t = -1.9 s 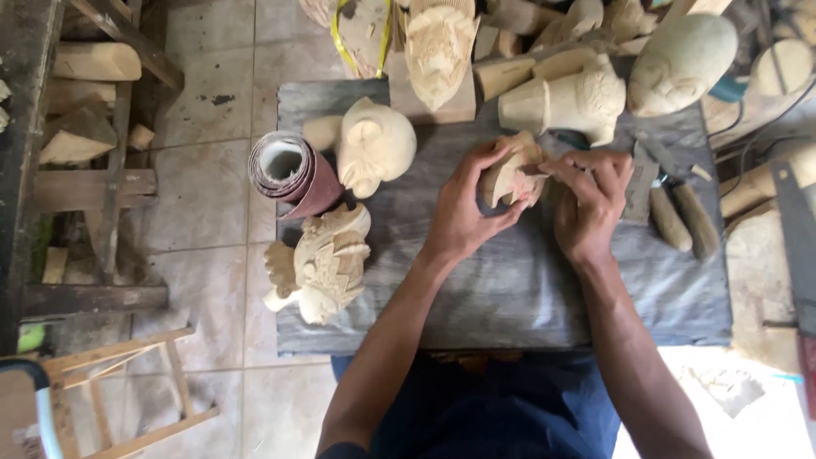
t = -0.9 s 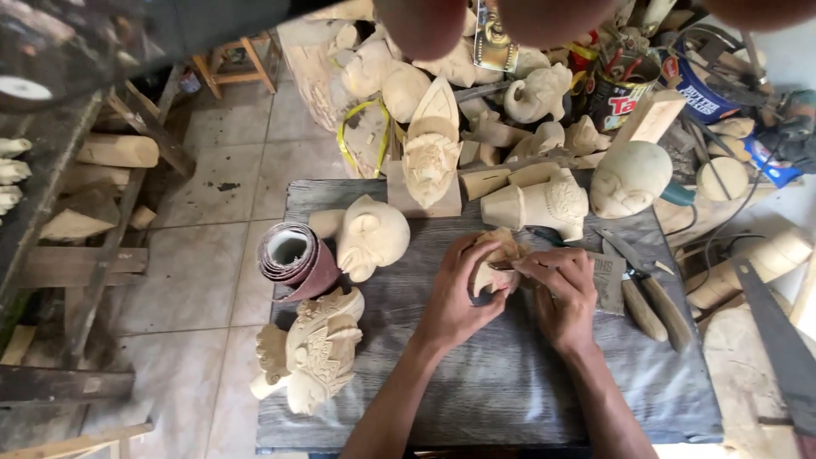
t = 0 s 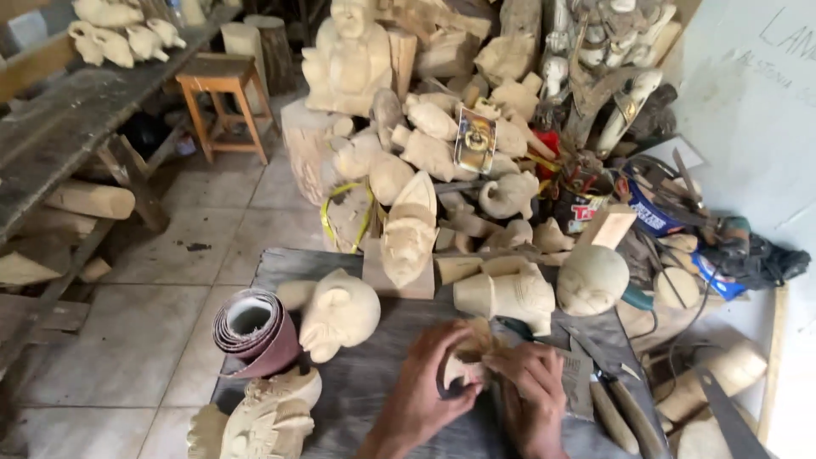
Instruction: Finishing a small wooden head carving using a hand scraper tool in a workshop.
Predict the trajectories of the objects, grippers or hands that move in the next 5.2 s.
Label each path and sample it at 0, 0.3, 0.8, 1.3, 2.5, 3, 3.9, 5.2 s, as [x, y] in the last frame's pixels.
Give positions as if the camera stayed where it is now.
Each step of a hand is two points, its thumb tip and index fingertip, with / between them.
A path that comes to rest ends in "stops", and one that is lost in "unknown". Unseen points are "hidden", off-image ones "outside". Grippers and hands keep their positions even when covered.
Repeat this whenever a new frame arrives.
small dark sanding scraper strip: [472, 356] [489, 352] [487, 354] [484, 352] [477, 353] [490, 350] [484, 352] [477, 354]
right hand: [495, 366]/[488, 358] [514, 356]/[505, 355] [515, 356]/[498, 360] [510, 353]/[495, 360] [503, 355]/[488, 360] [516, 354]/[503, 356] [508, 354]/[490, 358] [498, 357]/[485, 361]

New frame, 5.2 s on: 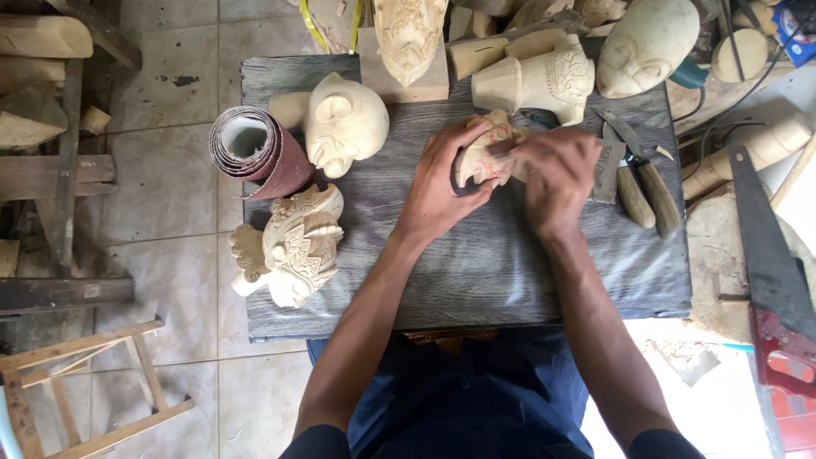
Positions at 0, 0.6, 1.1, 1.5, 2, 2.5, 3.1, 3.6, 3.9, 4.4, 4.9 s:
small dark sanding scraper strip: [502, 148] [517, 137] [512, 145] [518, 136] [512, 153] [496, 157] [513, 140] [511, 145] [510, 148] stops
right hand: [526, 147]/[512, 154] [542, 137]/[529, 143] [539, 147]/[521, 151] [545, 137]/[531, 138] [540, 150]/[523, 154] [521, 151]/[506, 159] [546, 139]/[523, 147] [560, 130]/[552, 132] [555, 140]/[541, 143] [541, 156]/[518, 156] [540, 152]/[523, 150]

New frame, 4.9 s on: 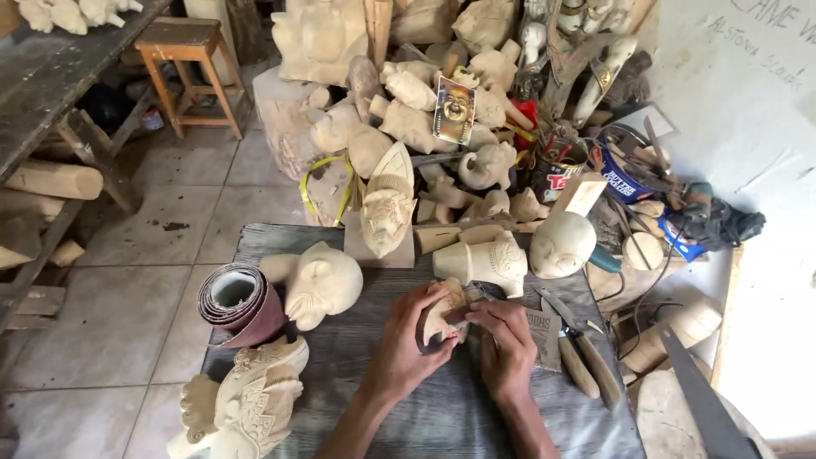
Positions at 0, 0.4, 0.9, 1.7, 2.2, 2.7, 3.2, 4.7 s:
small dark sanding scraper strip: [456, 315] [463, 311] [460, 310] [473, 298] [468, 302] [463, 307] [457, 311] [480, 303]
left hand: [457, 342]/[443, 288] [458, 343]/[444, 292] [458, 332]/[447, 287] [459, 322]/[445, 282] unknown
right hand: [485, 318]/[470, 316] [487, 316]/[477, 314] [484, 322]/[471, 316] [468, 315]/[479, 300] unknown

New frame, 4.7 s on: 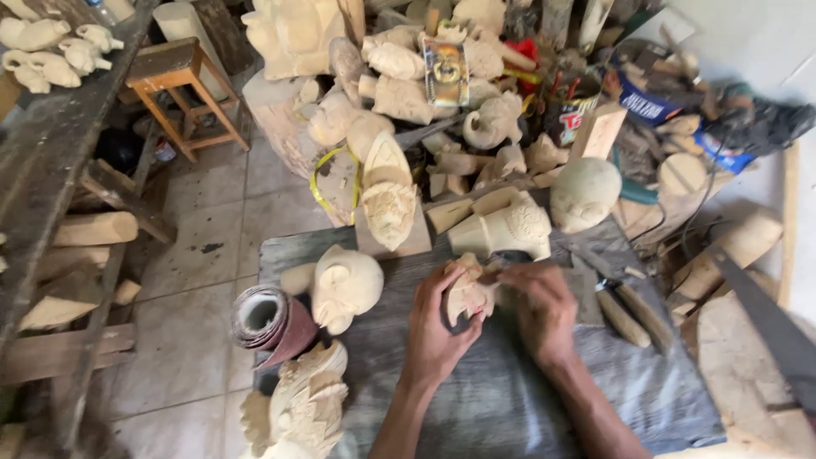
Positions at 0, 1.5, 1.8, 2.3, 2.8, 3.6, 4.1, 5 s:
small dark sanding scraper strip: [488, 278] [467, 296] [488, 279] [474, 295] [466, 296] [492, 271] [490, 278] [487, 283]
right hand: [517, 279]/[502, 280] [492, 287]/[479, 290] [511, 279]/[497, 282] [494, 287]/[482, 291] [489, 289]/[478, 293] [516, 271]/[505, 273] [510, 277]/[499, 278] [507, 283]/[495, 283]

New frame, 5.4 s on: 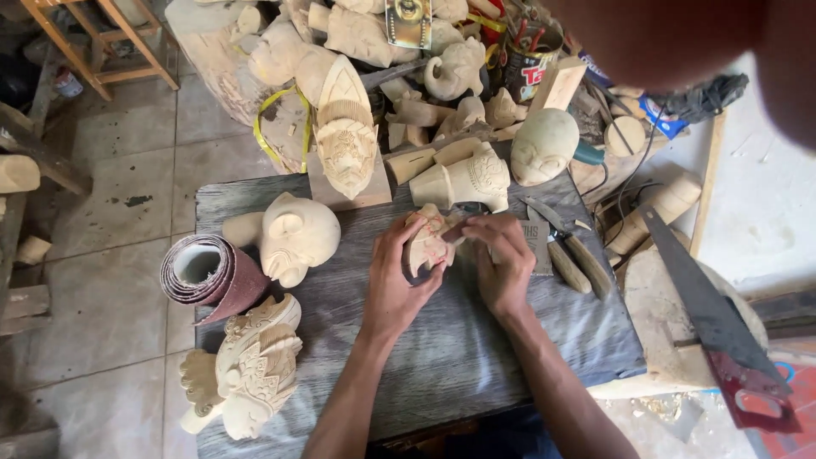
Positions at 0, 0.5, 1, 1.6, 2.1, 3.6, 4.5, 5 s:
small dark sanding scraper strip: [454, 233] [448, 236] [436, 251] [434, 253] [431, 259] [451, 231] stops
right hand: [474, 234]/[464, 232] [475, 239]/[459, 236] [457, 251]/[446, 246] [453, 247]/[441, 250] [448, 249]/[437, 250] [474, 227]/[462, 229] [479, 236]/[464, 232] [474, 237]/[459, 232]

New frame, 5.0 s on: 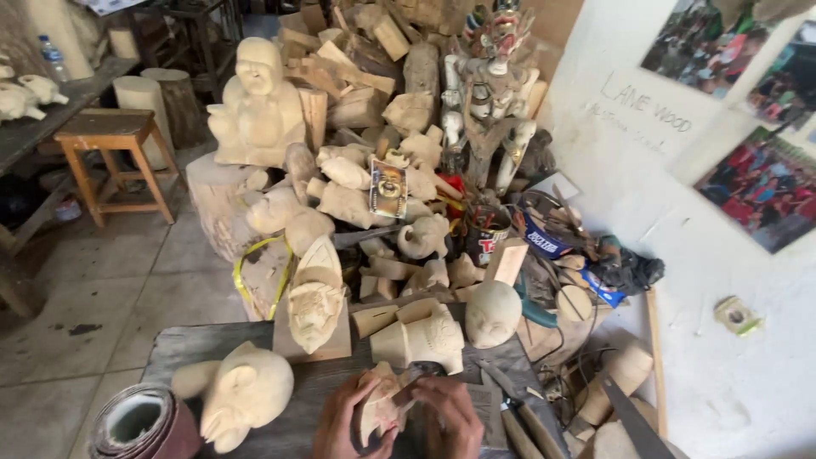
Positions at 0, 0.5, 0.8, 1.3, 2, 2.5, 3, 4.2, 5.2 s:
small dark sanding scraper strip: [404, 395] [386, 421] [410, 397] [396, 406] [403, 396] [407, 393] [409, 397] [406, 406] [401, 412]
left hand: [394, 421]/[374, 381] [397, 422]/[376, 383] [397, 421]/[376, 381] [400, 433]/[377, 378] [401, 437]/[379, 385] [397, 437]/[381, 384] [398, 440]/[381, 384] [396, 439]/[373, 392] [399, 431]/[373, 395]
right hand: [423, 403]/[410, 396] [403, 424]/[400, 410] [416, 410]/[409, 397] [415, 410]/[408, 404] [424, 404]/[413, 400] [427, 399]/[415, 395] [420, 401]/[416, 395] [415, 414]/[414, 399] [415, 418]/[409, 404]

